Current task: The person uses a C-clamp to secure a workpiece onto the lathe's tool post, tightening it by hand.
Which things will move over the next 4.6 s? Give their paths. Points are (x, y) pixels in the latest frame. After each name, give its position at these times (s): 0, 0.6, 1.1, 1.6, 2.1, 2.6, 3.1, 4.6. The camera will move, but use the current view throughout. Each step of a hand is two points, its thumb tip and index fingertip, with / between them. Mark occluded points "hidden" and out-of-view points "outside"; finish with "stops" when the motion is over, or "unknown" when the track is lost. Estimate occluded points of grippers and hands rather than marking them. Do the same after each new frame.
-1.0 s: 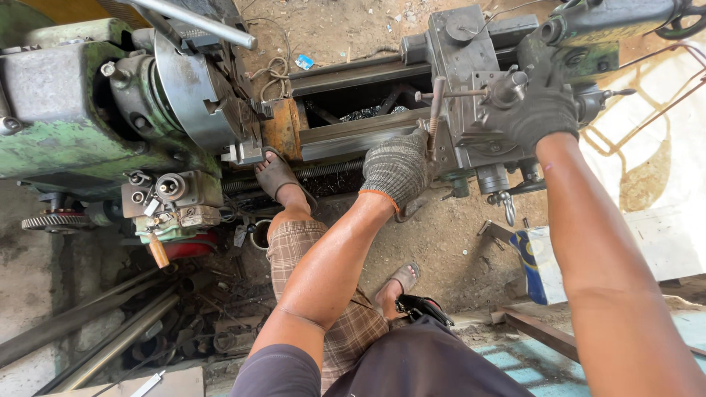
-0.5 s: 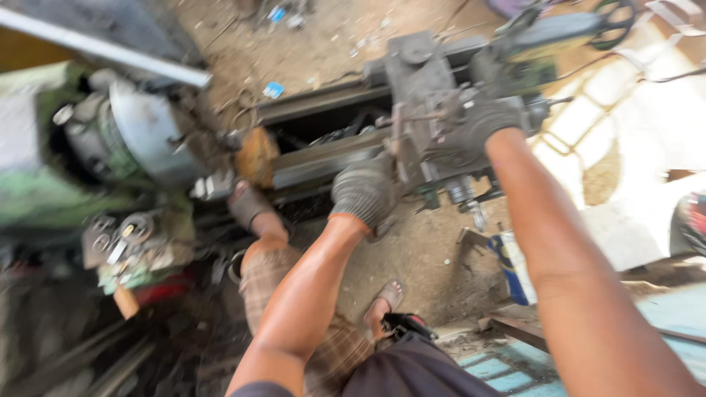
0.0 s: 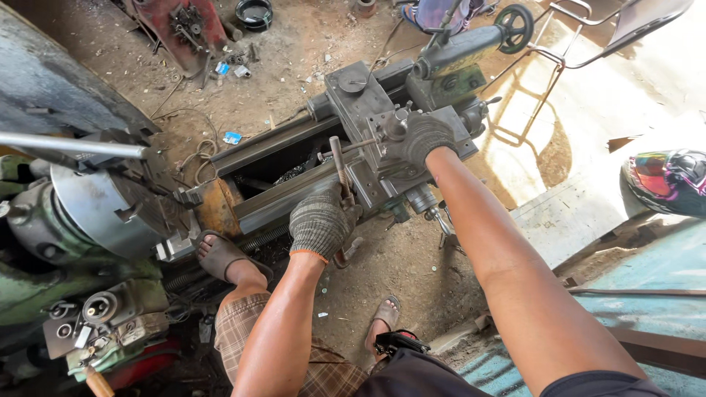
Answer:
rusty C-clamp: (347, 201) (348, 201) (302, 192) (298, 186) (300, 185) stops
left hand: (359, 208)/(347, 199) (354, 202)/(343, 200) (274, 156)/(306, 173) (263, 155)/(282, 168) (266, 154)/(284, 168) (276, 154)/(294, 167) (281, 152)/(295, 164) (278, 150)/(301, 171)
right hand: (385, 153)/(413, 128) (389, 149)/(412, 135) (375, 154)/(411, 137) (376, 147)/(415, 133) (376, 149)/(413, 132) (300, 192)/(315, 160) (285, 204)/(299, 175) (300, 191)/(305, 178)

